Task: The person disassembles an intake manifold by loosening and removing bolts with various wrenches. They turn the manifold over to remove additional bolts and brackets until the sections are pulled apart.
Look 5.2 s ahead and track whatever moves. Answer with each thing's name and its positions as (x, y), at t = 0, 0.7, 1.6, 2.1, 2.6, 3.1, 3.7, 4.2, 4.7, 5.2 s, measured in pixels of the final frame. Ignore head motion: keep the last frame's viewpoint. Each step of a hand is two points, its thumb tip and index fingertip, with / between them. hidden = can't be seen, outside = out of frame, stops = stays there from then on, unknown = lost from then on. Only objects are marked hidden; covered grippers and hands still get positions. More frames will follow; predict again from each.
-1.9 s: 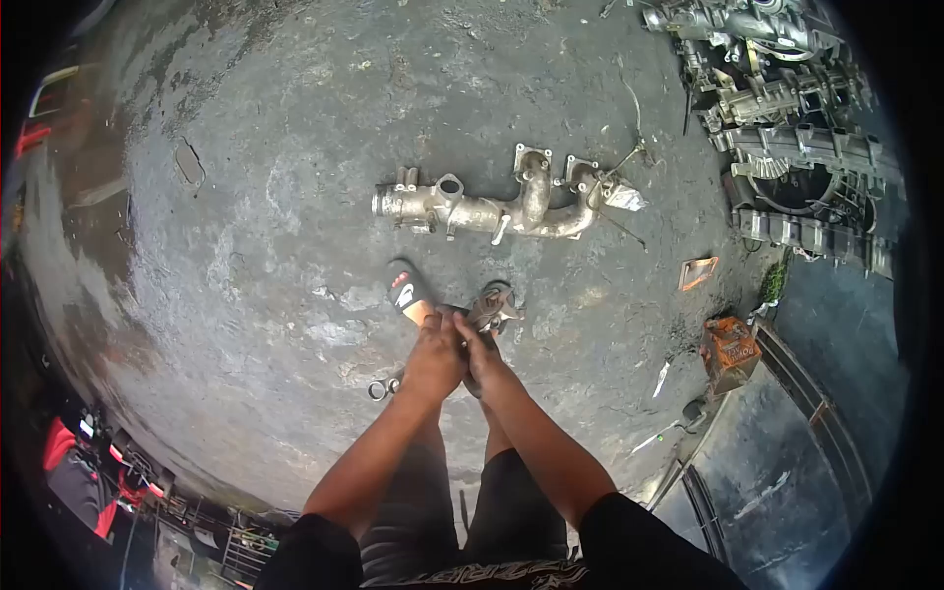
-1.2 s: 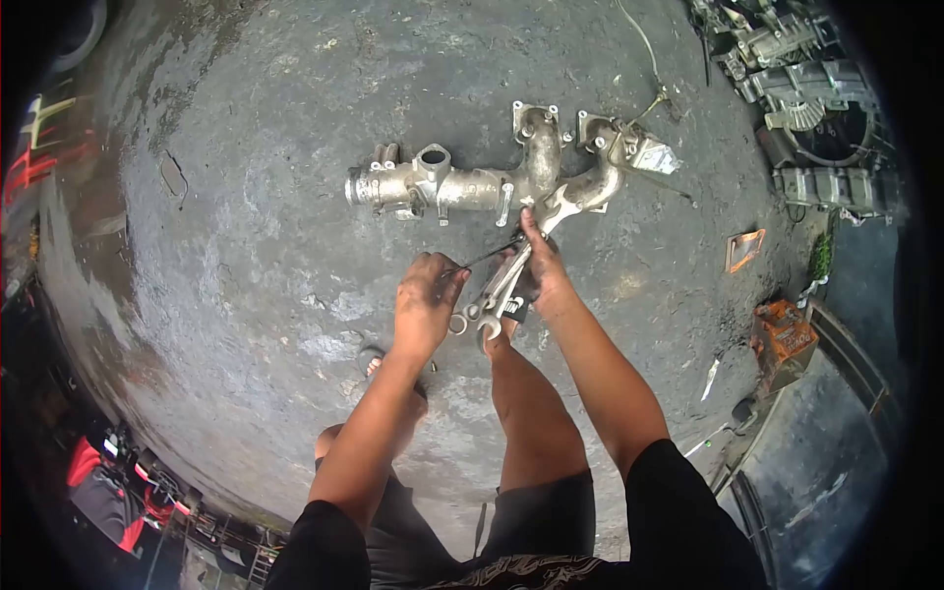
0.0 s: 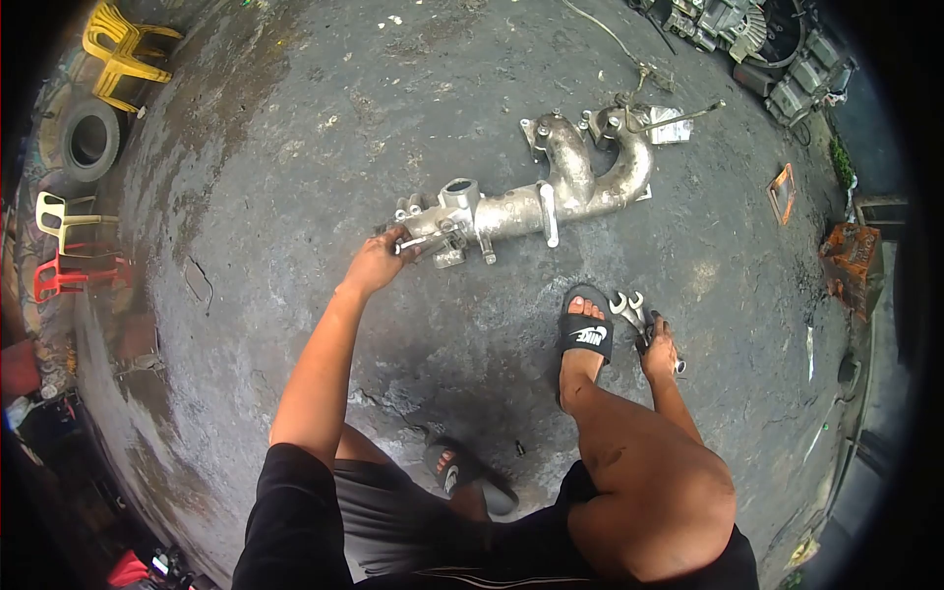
long combination wrench: (417, 240) (419, 217) hidden hidden hidden hidden (412, 205) (411, 241) (429, 154) (426, 183)
small combination wrench: hidden hidden hidden (643, 332) (436, 224) (398, 209) (413, 210) (413, 215) (418, 217) (423, 218)
left hand: (408, 248)/(402, 240) (408, 213)/(401, 208) (421, 216)/(408, 214) (410, 222)/(415, 204) (405, 230)/(410, 206) (460, 219)/(464, 190) (379, 212)/(378, 204) (413, 256)/(405, 256) (417, 198)/(406, 198) (400, 203)/(393, 206)
right hand: (644, 341)/(657, 319) (642, 338)/(655, 320) (647, 361)/(664, 349) (637, 335)/(647, 320) (456, 234)/(467, 193) (459, 232)/(463, 199) (456, 234)/(462, 189) (450, 235)/(463, 183) unknown

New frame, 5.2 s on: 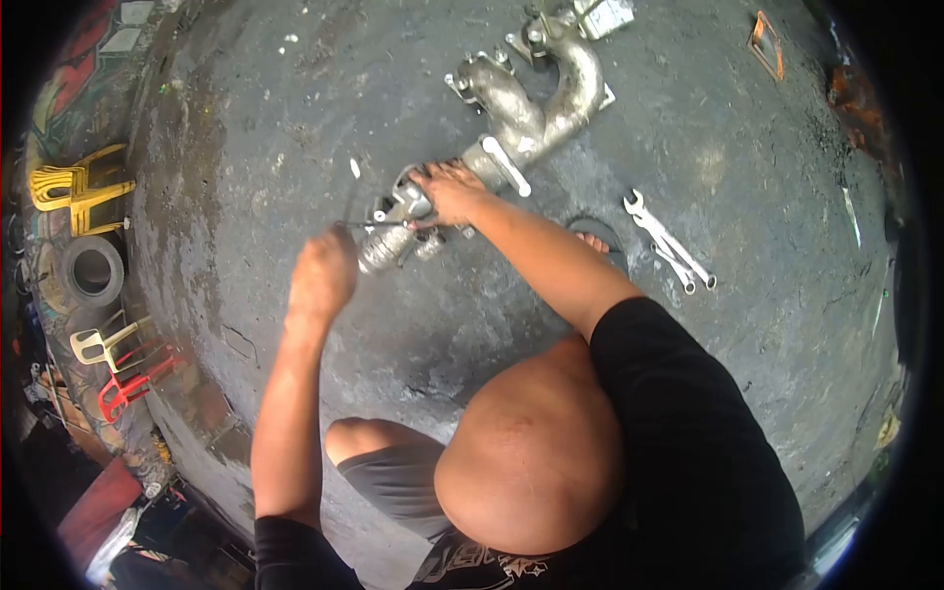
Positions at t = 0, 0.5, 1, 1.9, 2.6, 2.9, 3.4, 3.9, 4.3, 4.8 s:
long combination wrench: (350, 206) (257, 143) (344, 275) (366, 205) (334, 132) (352, 239) (314, 218) (427, 321) stops
small combination wrench: (381, 224) (384, 245) (394, 252) (380, 227) (389, 225) (387, 233) (397, 257) (394, 257) (399, 254) (377, 235)
left hand: (336, 235)/(334, 240) (279, 172)/(291, 201) (366, 292)/(363, 296) (352, 235)/(347, 223) (329, 217)/(325, 154) (335, 249)/(353, 211) (318, 265)/(313, 229) (404, 319)/(386, 312) (393, 280)/(389, 279) (358, 243)/(352, 244)

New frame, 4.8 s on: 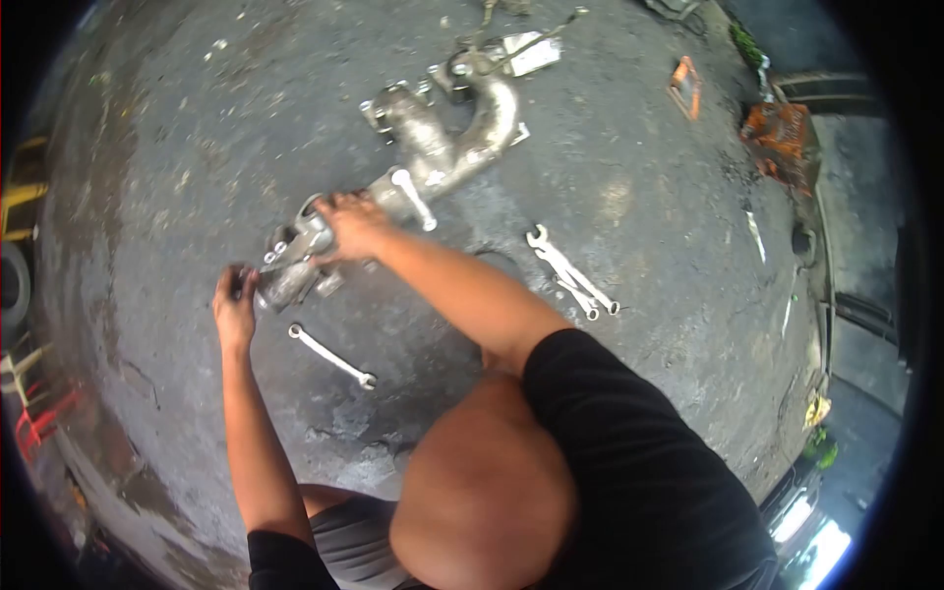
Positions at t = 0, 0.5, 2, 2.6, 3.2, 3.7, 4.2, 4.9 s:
small combination wrench: (280, 267) (292, 287) (410, 305) (393, 284) (368, 244) (368, 248) (355, 245) (356, 246)
left hand: (261, 276)/(254, 276) (286, 316)/(287, 316) (394, 326)/(401, 321) (387, 318)/(374, 295) (323, 288)/(285, 262) (332, 278)/(297, 255) stops
right hand: (315, 267)/(319, 197) (316, 262)/(316, 206) (469, 287)/(462, 260) (390, 314)/(390, 301) (348, 258)/(359, 249) (345, 262)/(351, 257) (374, 233)/(381, 234) (560, 276)/(568, 256)

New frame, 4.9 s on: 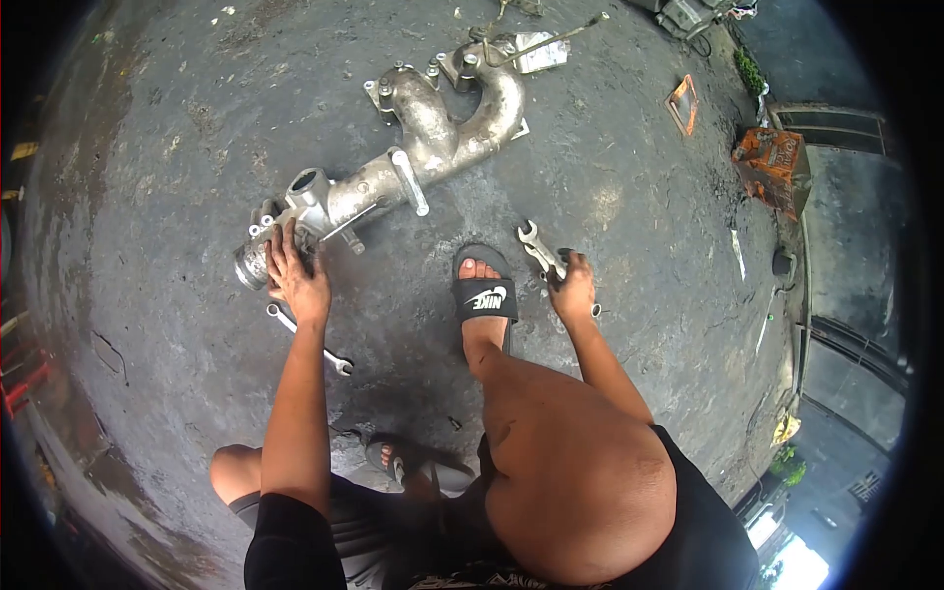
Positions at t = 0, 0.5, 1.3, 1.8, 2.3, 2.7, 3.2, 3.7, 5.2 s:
small combination wrench: (345, 224) (345, 224) (345, 224) (345, 224) (342, 223) (309, 207) (331, 207) (327, 221) (318, 262)
medium combination wrench: hidden (558, 295) (390, 206) (392, 189) (358, 160) (278, 132) (351, 142) (319, 203) (546, 355)
left hand: (320, 250)/(289, 223) (321, 250)/(290, 223) (321, 252)/(290, 223) (320, 254)/(290, 224) (318, 259)/(288, 221) (320, 259)/(289, 222) (320, 256)/(288, 223) (307, 273)/(283, 248) (321, 261)/(321, 276)
right hand: (548, 273)/(558, 254) (562, 307)/(569, 286) (439, 211)/(423, 199) (440, 152)/(440, 163) (458, 126)/(462, 154) (326, 56)/(334, 77) (454, 58)/(453, 83) (332, 202)/(324, 186) (537, 338)/(539, 338)

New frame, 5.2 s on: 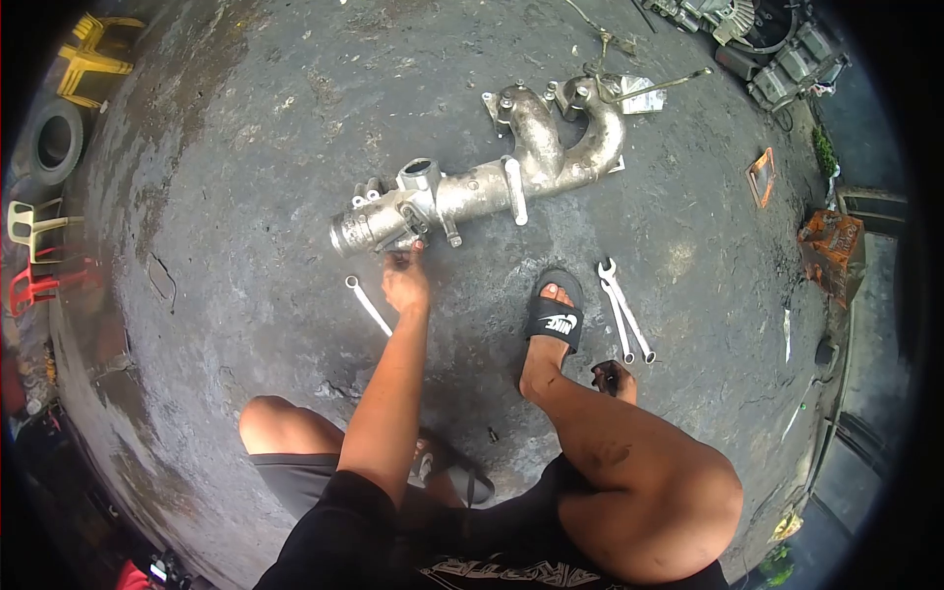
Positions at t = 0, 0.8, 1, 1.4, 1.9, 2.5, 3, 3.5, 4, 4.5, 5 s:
small combination wrench: (411, 248) (437, 245) (415, 247) (430, 245) (453, 245) (375, 273) (397, 200) (408, 190) stops
medium combination wrench: (608, 378) hidden hidden hidden hidden (584, 386) hidden hidden hidden hidden hidden
left hand: (417, 246)/(411, 261) (439, 258)/(442, 259) (413, 256)/(410, 259) (431, 253)/(434, 258) (464, 247)/(462, 248) (391, 278)/(392, 277) (408, 213)/(391, 215) (414, 208)/(394, 204) stops
right hand: (596, 367)/(597, 369) (590, 383)/(590, 381) (590, 382)/(590, 380) (588, 380)/(590, 379) (587, 385)/(590, 384) (508, 265)/(511, 253) (431, 238)/(429, 215) stops

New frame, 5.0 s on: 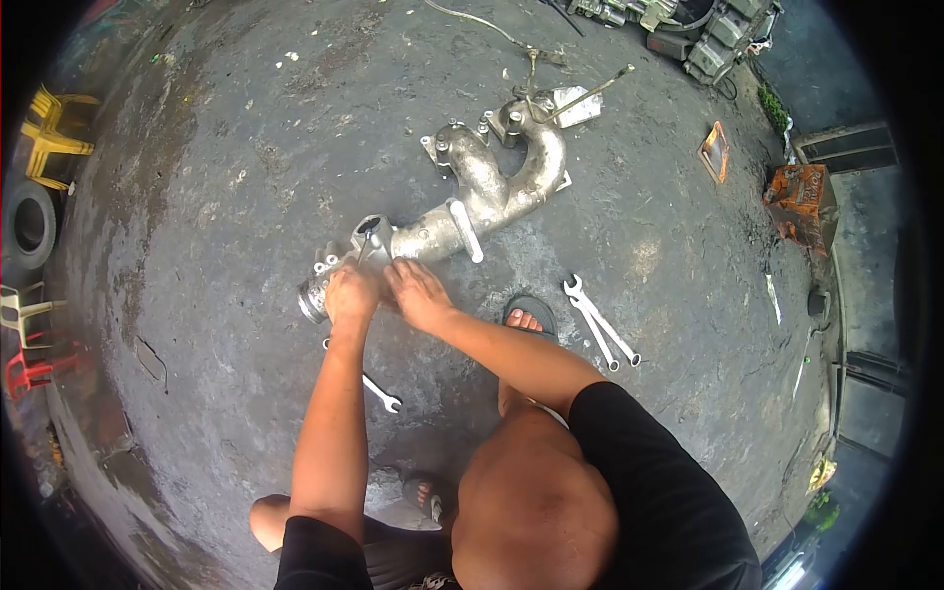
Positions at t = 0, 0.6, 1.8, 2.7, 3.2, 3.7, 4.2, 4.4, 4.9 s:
small combination wrench: (363, 251) (363, 246) (360, 251) (357, 250) (349, 257) (353, 253) (359, 251) (356, 252) (347, 264)
right hand: (397, 292)/(386, 269) (398, 292)/(386, 274) (398, 291)/(387, 268) (394, 292)/(384, 271) (394, 295)/(387, 270) (397, 295)/(387, 267) (396, 295)/(384, 268) (395, 299)/(387, 270) (430, 314)/(433, 295)

